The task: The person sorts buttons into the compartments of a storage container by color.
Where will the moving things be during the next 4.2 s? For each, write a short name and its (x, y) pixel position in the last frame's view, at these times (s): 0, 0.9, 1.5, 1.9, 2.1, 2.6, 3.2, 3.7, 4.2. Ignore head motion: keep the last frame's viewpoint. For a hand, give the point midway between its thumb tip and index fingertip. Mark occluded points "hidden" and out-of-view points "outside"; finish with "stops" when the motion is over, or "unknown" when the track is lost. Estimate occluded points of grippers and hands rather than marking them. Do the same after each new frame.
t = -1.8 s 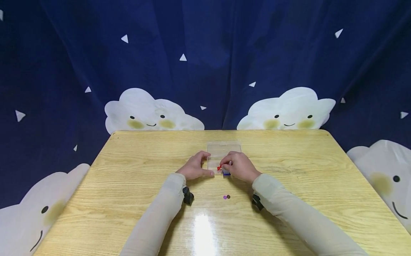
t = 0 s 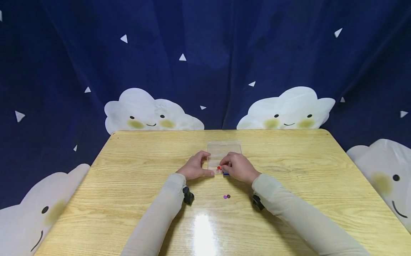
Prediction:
right hand: (222, 166) (228, 170) (228, 187) (230, 195) (232, 196) (230, 195) (231, 195) stops

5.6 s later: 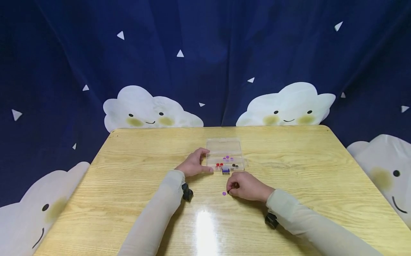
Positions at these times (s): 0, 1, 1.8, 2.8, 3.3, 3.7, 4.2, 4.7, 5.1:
small dark brown button: (228, 192) (234, 172) (240, 163) (241, 161) (239, 162) (238, 162) stops
right hand: (231, 192) (236, 173) (244, 163) (244, 162) (241, 161) stops

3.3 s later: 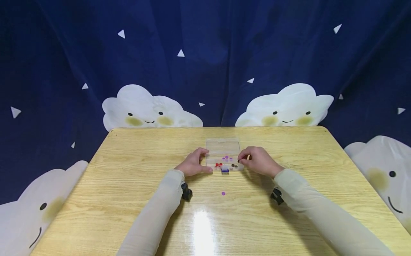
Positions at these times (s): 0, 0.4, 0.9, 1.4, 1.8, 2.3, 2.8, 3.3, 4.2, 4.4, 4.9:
right hand: (241, 161) (240, 162) (241, 163) (240, 163) (239, 163) (239, 162) (241, 162) (239, 166) (234, 172) (232, 177) (226, 188)

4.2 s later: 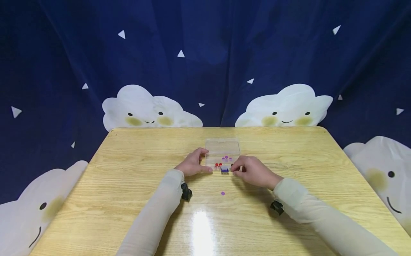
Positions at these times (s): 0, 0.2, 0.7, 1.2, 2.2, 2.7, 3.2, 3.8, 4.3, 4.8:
right hand: (234, 172) (231, 177) (226, 188) (222, 191) stops

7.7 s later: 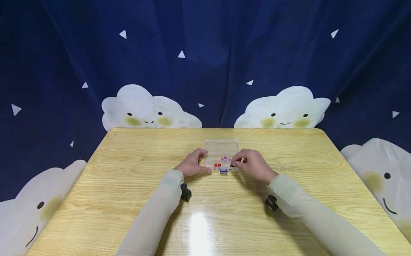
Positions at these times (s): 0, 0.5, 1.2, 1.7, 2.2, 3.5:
small purple button: (232, 163) (231, 158) (228, 155) (226, 154) (226, 155) (225, 157)
right hand: (234, 164) (233, 158) (229, 155) stops

